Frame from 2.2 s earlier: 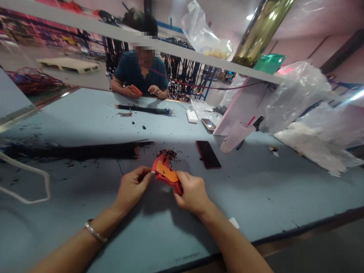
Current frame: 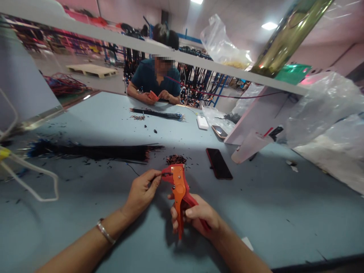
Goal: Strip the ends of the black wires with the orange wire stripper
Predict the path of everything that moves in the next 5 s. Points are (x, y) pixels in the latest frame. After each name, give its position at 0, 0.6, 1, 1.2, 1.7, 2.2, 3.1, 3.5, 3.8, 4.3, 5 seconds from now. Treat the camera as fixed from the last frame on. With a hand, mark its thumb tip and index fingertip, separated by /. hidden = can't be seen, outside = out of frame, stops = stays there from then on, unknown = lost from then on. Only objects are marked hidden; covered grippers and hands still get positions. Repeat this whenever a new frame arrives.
orange wire stripper: (181, 193) (182, 194) (182, 194) (182, 193) (181, 194) (181, 196) (182, 194) (194, 183) (187, 186) (184, 187) (170, 193)
left hand: (160, 176)/(164, 178) (160, 178)/(164, 181) (161, 178)/(164, 180) (160, 177)/(163, 181) (160, 178)/(163, 182) (160, 179)/(164, 183) (161, 178)/(165, 181) (158, 173)/(160, 176) (158, 173)/(161, 174) (166, 177)/(164, 182) (176, 190)/(169, 189)
right hand: (187, 214)/(171, 199) (184, 216)/(173, 203) (183, 218)/(173, 203) (184, 217)/(174, 202) (182, 220)/(174, 205) (178, 222)/(178, 212) (176, 218)/(177, 213) (192, 207)/(186, 195) (187, 208)/(178, 194) (184, 208)/(180, 187) (183, 206)/(178, 184)

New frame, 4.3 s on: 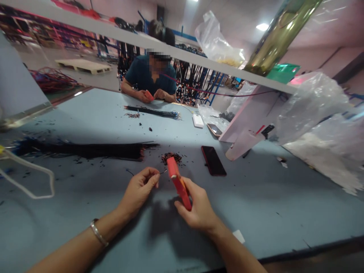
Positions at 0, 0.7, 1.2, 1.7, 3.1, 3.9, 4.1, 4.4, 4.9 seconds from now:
orange wire stripper: (179, 184) (164, 191) (166, 188) (166, 187) (168, 182) (179, 192) (186, 181) (175, 209) (181, 179)
single black wire: (146, 179) (145, 184) (146, 184) (146, 184) (145, 181) (140, 171) (138, 170) stops
left hand: (161, 175)/(159, 179) (170, 188)/(164, 187) (170, 192)/(168, 190) (169, 189)/(166, 188) (165, 181)/(163, 184) (149, 169)/(151, 168) (146, 167)/(148, 166) stops
right hand: (179, 204)/(174, 184) (178, 203)/(172, 182) (179, 203)/(173, 181) (179, 201)/(173, 181) (177, 198)/(174, 190) (187, 200)/(177, 203) (189, 195)/(183, 194) (188, 227)/(180, 200) (187, 195)/(189, 179)

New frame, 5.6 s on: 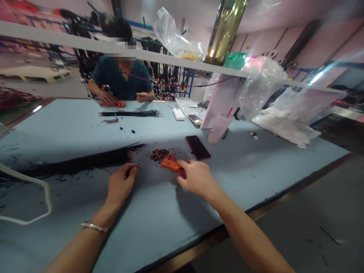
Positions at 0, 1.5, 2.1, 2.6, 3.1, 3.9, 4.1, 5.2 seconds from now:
orange wire stripper: (173, 166) (170, 163) (165, 176) (165, 178) stops
single black wire: (127, 171) (133, 173) (132, 178) stops
left hand: (136, 168)/(137, 167) (142, 168)/(145, 168) (142, 171)/(144, 175) (144, 172)/(147, 175) stops
right hand: (180, 179)/(179, 165) (175, 178)/(162, 168) (169, 187)/(160, 184) (171, 190)/(160, 186) (174, 189)/(162, 190) (169, 191)/(169, 193) (168, 191)/(168, 193) (165, 194)/(169, 197)

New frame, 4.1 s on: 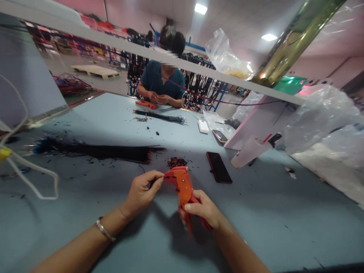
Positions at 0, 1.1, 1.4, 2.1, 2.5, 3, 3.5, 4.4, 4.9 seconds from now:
orange wire stripper: (185, 193) (183, 194) (183, 193) (191, 184) (189, 185) (168, 196) (171, 192) (172, 191) (172, 188)
left hand: (162, 178)/(166, 181) (162, 178)/(164, 183) (163, 178)/(164, 183) (159, 173)/(163, 174) (162, 174)/(164, 174) (169, 192)/(167, 186) (174, 190)/(173, 190) (175, 191)/(171, 198) (174, 191)/(171, 196)
right hand: (184, 208)/(182, 209) (179, 210)/(181, 214) (177, 207)/(182, 212) (192, 194)/(183, 189) (187, 207)/(179, 182) (184, 207)/(179, 183) (184, 206)/(180, 183) (184, 204)/(180, 194) (184, 203)/(180, 197)

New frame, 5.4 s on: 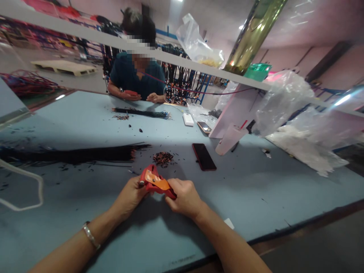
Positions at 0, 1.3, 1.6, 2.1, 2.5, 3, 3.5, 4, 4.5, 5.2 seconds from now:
orange wire stripper: (159, 184) (174, 192) (184, 174) (184, 166) (183, 168) (169, 180) (169, 185) stops
left hand: (159, 182)/(152, 193) (144, 172)/(146, 171) (145, 172)/(148, 172) (145, 172)/(148, 172) (144, 173)/(148, 174) (143, 174)/(148, 173) (145, 173)/(148, 177) (145, 177)/(150, 178) stops
right hand: (170, 196)/(167, 192) (186, 199)/(178, 186) (196, 185)/(191, 175) (189, 179)/(189, 168) (188, 172)/(177, 170) (177, 195)/(162, 185) (179, 202)/(160, 192) (176, 208)/(163, 194) (174, 204)/(164, 196) (175, 206)/(164, 197)

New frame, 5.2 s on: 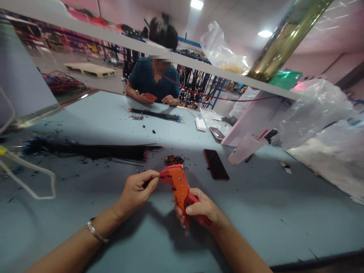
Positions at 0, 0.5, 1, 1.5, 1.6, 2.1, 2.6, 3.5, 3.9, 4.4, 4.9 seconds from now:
orange wire stripper: (181, 190) (181, 191) (181, 190) (181, 190) (181, 190) (181, 192) (179, 192) (185, 184) (185, 184) (183, 188) (165, 199)
single black wire: (146, 183) (146, 182) (146, 182) (145, 182) (145, 182) (146, 182) (146, 182) (147, 175) (148, 178) (147, 177) (146, 184)
left hand: (158, 178)/(162, 181) (157, 177)/(162, 180) (158, 177)/(162, 179) (158, 177)/(162, 179) (158, 177)/(162, 179) (158, 177)/(162, 180) (159, 176)/(163, 179) (155, 172)/(159, 172) (159, 174)/(159, 177) (158, 173)/(158, 178) (167, 188)/(165, 186)
right hand: (187, 213)/(176, 202) (185, 212)/(174, 202) (186, 211)/(175, 201) (185, 211)/(175, 202) (185, 211)/(175, 202) (181, 213)/(177, 205) (176, 212)/(177, 208) (187, 199)/(178, 189) (185, 201)/(178, 188) (182, 207)/(175, 193) (181, 207)/(174, 186)

